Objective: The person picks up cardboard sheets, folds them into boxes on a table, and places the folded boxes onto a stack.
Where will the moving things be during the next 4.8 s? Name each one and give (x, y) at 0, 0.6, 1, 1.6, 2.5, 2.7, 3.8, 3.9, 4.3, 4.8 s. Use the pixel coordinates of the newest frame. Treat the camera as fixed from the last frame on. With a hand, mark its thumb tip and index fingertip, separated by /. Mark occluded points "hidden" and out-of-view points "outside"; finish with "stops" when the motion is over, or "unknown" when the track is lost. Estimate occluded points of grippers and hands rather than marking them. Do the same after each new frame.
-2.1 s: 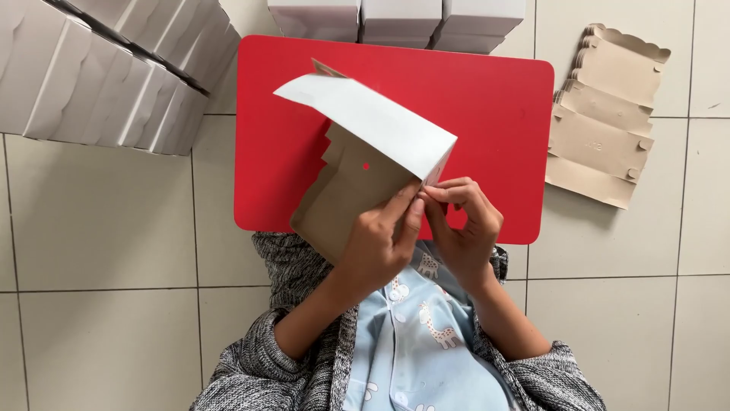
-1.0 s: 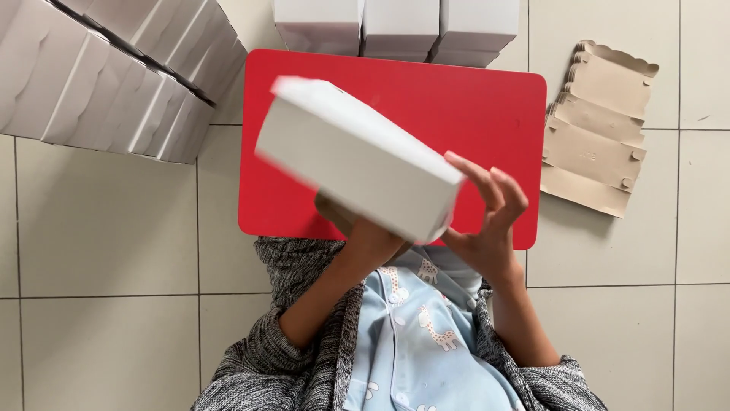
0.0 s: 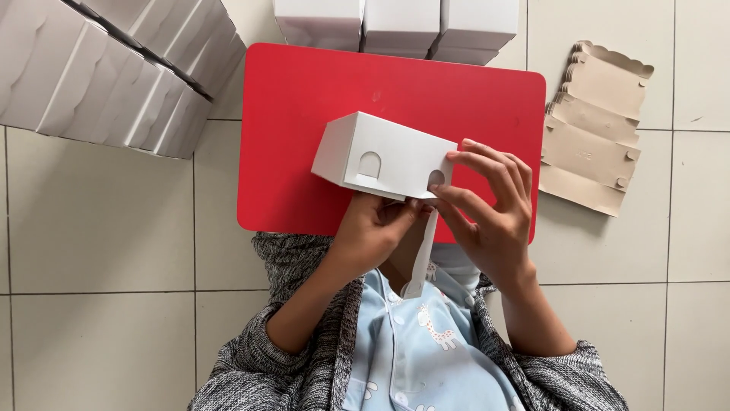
white folded cardboard box: (383, 164) (380, 168) (329, 129) (421, 194) (424, 180) (408, 182) (391, 185) (391, 183) (390, 184) (395, 181)
left hand: (423, 206)/(425, 186) (427, 208)/(423, 195) (400, 208)/(409, 190) (398, 205)/(410, 195) (416, 171)/(416, 175) (406, 168)/(407, 175) (401, 175)/(410, 178) (401, 177)/(405, 169) (394, 201)/(408, 202) (416, 219)/(420, 193)
right hand: (429, 192)/(435, 190) (428, 204)/(421, 199) (490, 212)/(470, 150) (478, 240)/(475, 153) (474, 172)/(476, 148) (444, 192)/(438, 160) (417, 187)/(418, 175) (414, 184)/(415, 173) (415, 182)/(409, 165) (415, 191)/(403, 164)

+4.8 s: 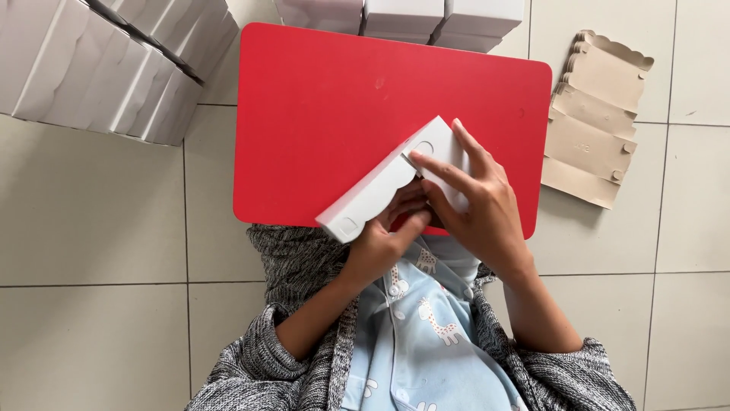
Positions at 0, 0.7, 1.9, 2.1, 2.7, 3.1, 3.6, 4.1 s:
white folded cardboard box: (405, 174) (406, 180) (415, 160) (414, 160) (411, 153) (409, 160) (422, 206) (410, 182)
left hand: (425, 214)/(430, 187) (430, 202)/(436, 188) (432, 189)/(430, 164) (433, 192)/(432, 165) (420, 187)/(418, 161) (264, 201)/(292, 192) (413, 224)/(388, 150) (391, 196)/(374, 134)
right hand: (426, 185)/(416, 157) (427, 199)/(443, 160) (461, 181)/(463, 196) (455, 185)/(459, 199) (444, 196)/(446, 186) (514, 145)/(503, 130) (448, 170)/(455, 127) (422, 245)/(422, 199)

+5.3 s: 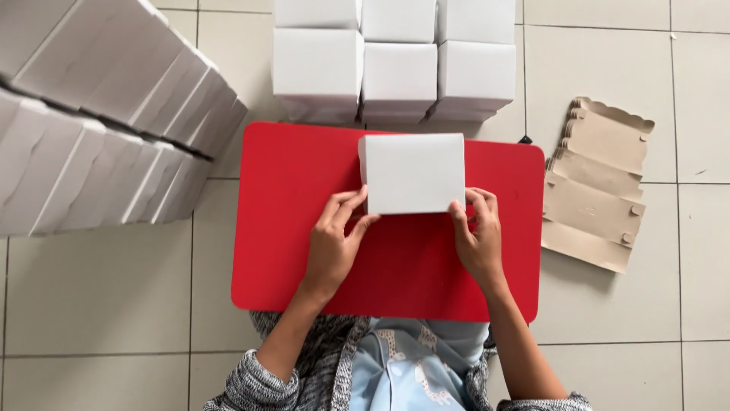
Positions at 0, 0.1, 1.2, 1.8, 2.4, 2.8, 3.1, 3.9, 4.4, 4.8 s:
white folded cardboard box: (413, 174) (415, 157) (400, 12) (385, 10) (385, 10) (385, 10) (385, 10) (385, 10) (385, 10) hidden
brown and white cardboard box sheet: (598, 185) (598, 185) (598, 185) (598, 185) (576, 198) (577, 197) (579, 199) (623, 189) (694, 196) (422, 210)
left hand: (379, 218)/(367, 188) (380, 198)/(370, 169) (398, 64)/outside (554, 201)/(566, 195) (524, 238)/(523, 234) (516, 237)/(515, 237) (522, 248)/(517, 241) (525, 294)/(523, 269) (636, 167)/(631, 149) (385, 180)/(385, 170)
right hand: (451, 204)/(454, 195) (455, 186)/(457, 173) (490, 28)/(509, 20) (559, 257)/(573, 231) (557, 262)/(565, 239) (559, 263)/(564, 243) (560, 265)/(564, 245) (679, 228)/(665, 232) outside (435, 306)/(433, 304)

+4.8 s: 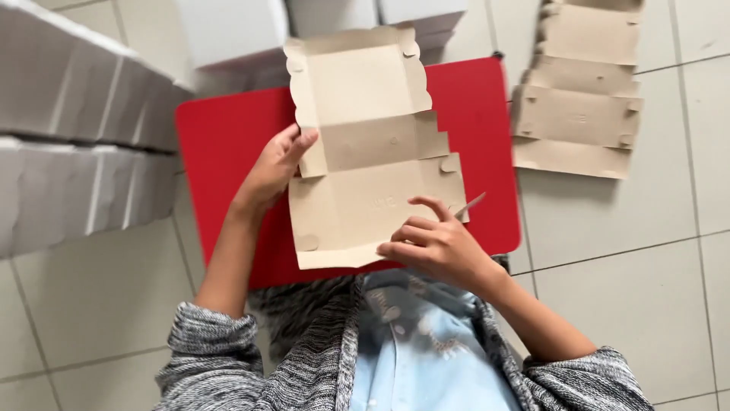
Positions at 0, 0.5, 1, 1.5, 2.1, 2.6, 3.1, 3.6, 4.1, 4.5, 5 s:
brown and white cardboard box sheet: (371, 154) (341, 168) (356, 156) (364, 194) (359, 174) (359, 175) (360, 176) (365, 176) (351, 157) (321, 188) (319, 199)
left hand: (320, 129)/(326, 119) (327, 229)/(344, 206) (366, 277)/(352, 225) (306, 280)/(301, 266) (333, 207)/(323, 165) (328, 203)/(307, 168) (319, 178)/(296, 144) (323, 149)/(315, 131) (302, 186)/(283, 190) (391, 272)/(373, 244) (361, 254)/(358, 249)
right hand: (386, 250)/(388, 249) (347, 249)/(362, 228) (408, 191)/(430, 150) (448, 243)/(436, 238) (388, 203)/(382, 169) (329, 152)/(344, 113) (381, 154)/(378, 124) (391, 149)/(380, 121) (421, 171)/(436, 177) (390, 236)/(392, 239) (382, 258)/(386, 263)

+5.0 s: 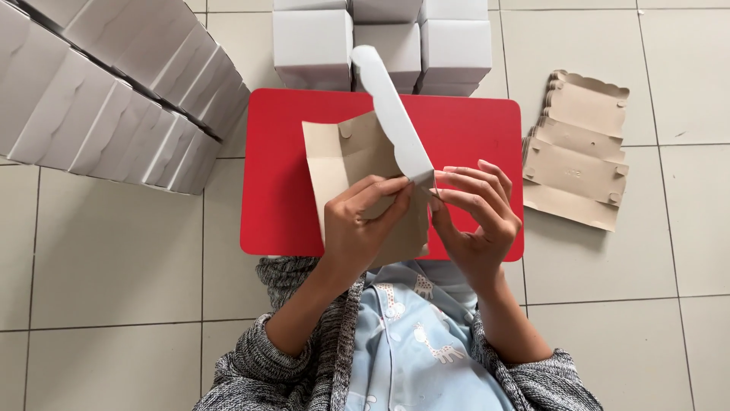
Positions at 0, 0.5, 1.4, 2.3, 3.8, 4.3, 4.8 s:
brown and white cardboard box sheet: (371, 166) (363, 170) (390, 175) (371, 171) (391, 161) (391, 160) (375, 163)
left hand: (413, 189)/(412, 184) (410, 199)/(413, 193) (363, 220)/(364, 226) (390, 221)/(387, 185) (362, 281)/(352, 208) (416, 230)/(424, 209) (400, 213)/(408, 194)
right hand: (430, 193)/(434, 196) (415, 195)/(418, 200) (477, 134)/(472, 111) (410, 198)/(414, 196) (364, 256)/(356, 236) (504, 176)/(531, 159) (428, 208)/(468, 159)

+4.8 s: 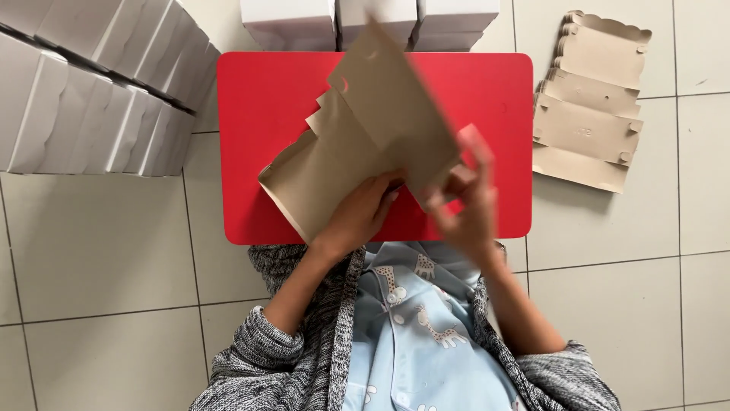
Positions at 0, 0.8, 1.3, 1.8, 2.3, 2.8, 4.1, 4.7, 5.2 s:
brown and white cardboard box sheet: (365, 139) (327, 145) (329, 151) (325, 155) (345, 150) (350, 137) (313, 134) (384, 188) (399, 190)
left hand: (396, 193)/(404, 171) (366, 206)/(367, 211) (378, 205)/(377, 210) (385, 210)/(385, 204) (383, 232)/(376, 161) (370, 198)/(373, 192) (375, 196)/(364, 200) (389, 231)/(408, 212) (430, 246)/(421, 238)
right hand: (427, 190)/(472, 133) (424, 213)/(431, 196) (398, 214)/(403, 216) (388, 210)/(395, 207) (389, 205)/(416, 199) (405, 190)/(407, 193) (388, 218)/(423, 201) (471, 242)/(453, 142) (469, 209)/(473, 153)

